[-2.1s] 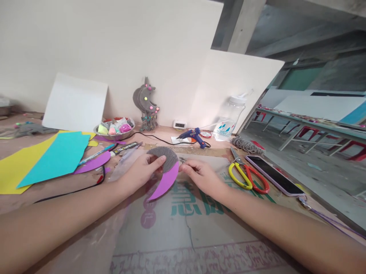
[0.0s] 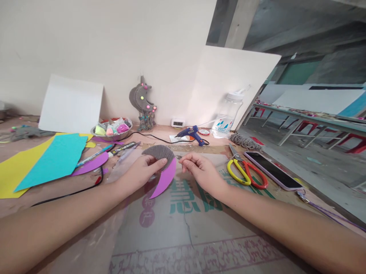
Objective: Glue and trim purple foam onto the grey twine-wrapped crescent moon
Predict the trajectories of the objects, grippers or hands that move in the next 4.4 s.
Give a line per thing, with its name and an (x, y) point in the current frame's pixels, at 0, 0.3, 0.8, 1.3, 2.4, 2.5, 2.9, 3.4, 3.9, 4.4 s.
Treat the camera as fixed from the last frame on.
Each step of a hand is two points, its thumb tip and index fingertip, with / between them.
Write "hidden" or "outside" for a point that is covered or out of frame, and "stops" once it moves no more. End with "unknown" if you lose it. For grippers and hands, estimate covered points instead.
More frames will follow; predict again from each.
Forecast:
purple foam crescent half wrapped in grey twine: (169, 165) (170, 165) (170, 165) (174, 168) (175, 170) (175, 170) (177, 166) stops
left hand: (168, 160)/(160, 170) (168, 160)/(160, 170) (168, 160)/(161, 170) (173, 167)/(162, 177) (172, 173)/(163, 181) (172, 173)/(163, 181) (170, 167)/(163, 179) (167, 162)/(166, 168) (164, 158)/(161, 173) (167, 164)/(166, 170)
right hand: (185, 160)/(181, 164) (182, 163)/(183, 165) (181, 165)/(179, 166) (174, 170)/(179, 176) (176, 167)/(179, 175) (175, 168)/(180, 175) (178, 165)/(181, 172) (177, 165)/(181, 172) (178, 164)/(182, 169) (179, 162)/(183, 169)

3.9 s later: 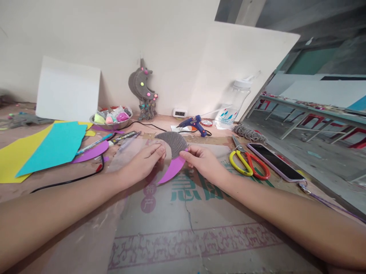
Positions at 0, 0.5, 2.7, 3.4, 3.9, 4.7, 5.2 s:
purple foam crescent half wrapped in grey twine: (179, 155) (180, 154) (173, 153) (177, 152) (172, 162) (174, 159) (174, 159)
small metal thread snips: (184, 146) (184, 146) (184, 146) (184, 146) (184, 146) (189, 149) (204, 127)
left hand: (166, 147)/(163, 161) (169, 153)/(167, 160) (167, 147)/(162, 159) (172, 155)/(168, 165) (172, 150)/(161, 165) (169, 147)/(164, 162) (168, 146)/(164, 163)

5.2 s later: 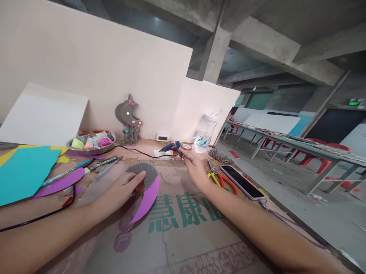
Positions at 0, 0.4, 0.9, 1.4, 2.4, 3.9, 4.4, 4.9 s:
purple foam crescent half wrapped in grey twine: (152, 185) (148, 184) (148, 187) (149, 190) (147, 191) (150, 190) (151, 189) (154, 184)
small metal thread snips: (180, 153) (155, 178) (151, 187) (152, 190) (152, 190) (159, 189) (163, 187) (165, 179)
left hand: (147, 172)/(142, 189) (146, 170)/(138, 188) (146, 173)/(138, 190) (147, 174)/(138, 191) (147, 174)/(139, 192) (149, 177)/(140, 193) (148, 174)/(140, 189) (151, 180)/(141, 191)
right hand: (184, 158)/(176, 150) (163, 184)/(155, 169) (159, 190)/(154, 183) (156, 194)/(155, 186) (156, 195)/(156, 186) (157, 194)/(158, 184) (155, 192)/(156, 195) (157, 184)/(159, 191)

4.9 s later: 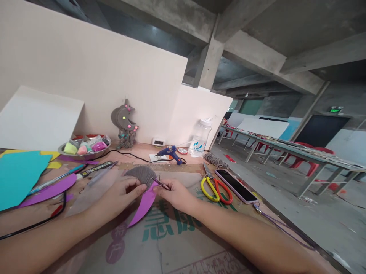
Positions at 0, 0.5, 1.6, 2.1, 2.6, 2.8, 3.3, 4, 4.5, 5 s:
small metal thread snips: (161, 184) (161, 184) (156, 189) (154, 190) (153, 191) (154, 192) (153, 193) (152, 193) (151, 193) (163, 185)
left hand: (146, 185)/(136, 197) (144, 181)/(137, 195) (142, 180)/(135, 196) (142, 181)/(135, 197) (142, 181)/(135, 197) (142, 182)/(136, 197) (142, 183)/(135, 199) (142, 183)/(134, 200) (143, 183)/(135, 199) (142, 180)/(134, 195)
right hand: (153, 189)/(155, 197) (153, 188)/(154, 195) (154, 193)/(156, 187) (153, 195)/(157, 190) (153, 197)/(157, 191) (152, 198)/(157, 192) (151, 199)/(157, 192) (150, 199)/(156, 192) (151, 200)/(155, 194) (153, 188)/(154, 190)

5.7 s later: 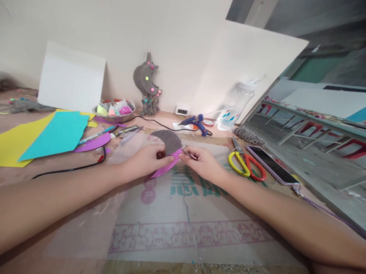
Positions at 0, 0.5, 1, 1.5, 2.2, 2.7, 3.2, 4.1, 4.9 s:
purple foam crescent half wrapped in grey twine: (174, 151) (180, 146) (179, 148) (179, 148) (179, 148) (178, 149) (177, 150) (175, 154) (174, 154)
small metal thread snips: (189, 155) (192, 148) (192, 150) (191, 150) (192, 150) (190, 151) (190, 153) (187, 153) (181, 155)
left hand: (175, 157)/(160, 161) (167, 154)/(171, 158) (170, 146)/(164, 155) (171, 148)/(166, 156) (172, 148)/(168, 155) (171, 148)/(165, 158) (171, 147)/(164, 158) (172, 146)/(164, 160) (170, 145)/(161, 162)
right hand: (179, 155)/(181, 161) (183, 149)/(184, 155) (182, 151)/(183, 155) (182, 151)/(181, 156) (182, 151)/(182, 155) (181, 152)/(181, 156) (181, 153)/(180, 158) (180, 154)/(181, 160) (181, 159)/(179, 153)

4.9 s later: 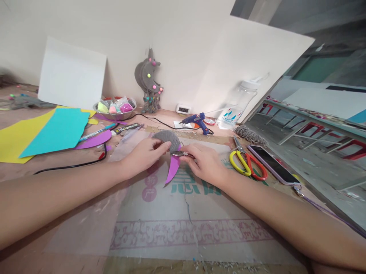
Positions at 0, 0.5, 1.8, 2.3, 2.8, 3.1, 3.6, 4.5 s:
small metal thread snips: (182, 154) (182, 155) (182, 156) (186, 152) (188, 150) (188, 152) (188, 154) (187, 155)
right hand: (182, 157)/(180, 151) (181, 159)/(180, 154) (181, 159)/(181, 156) (179, 158)/(185, 155) (181, 154)/(183, 157) (181, 155)/(185, 160) stops

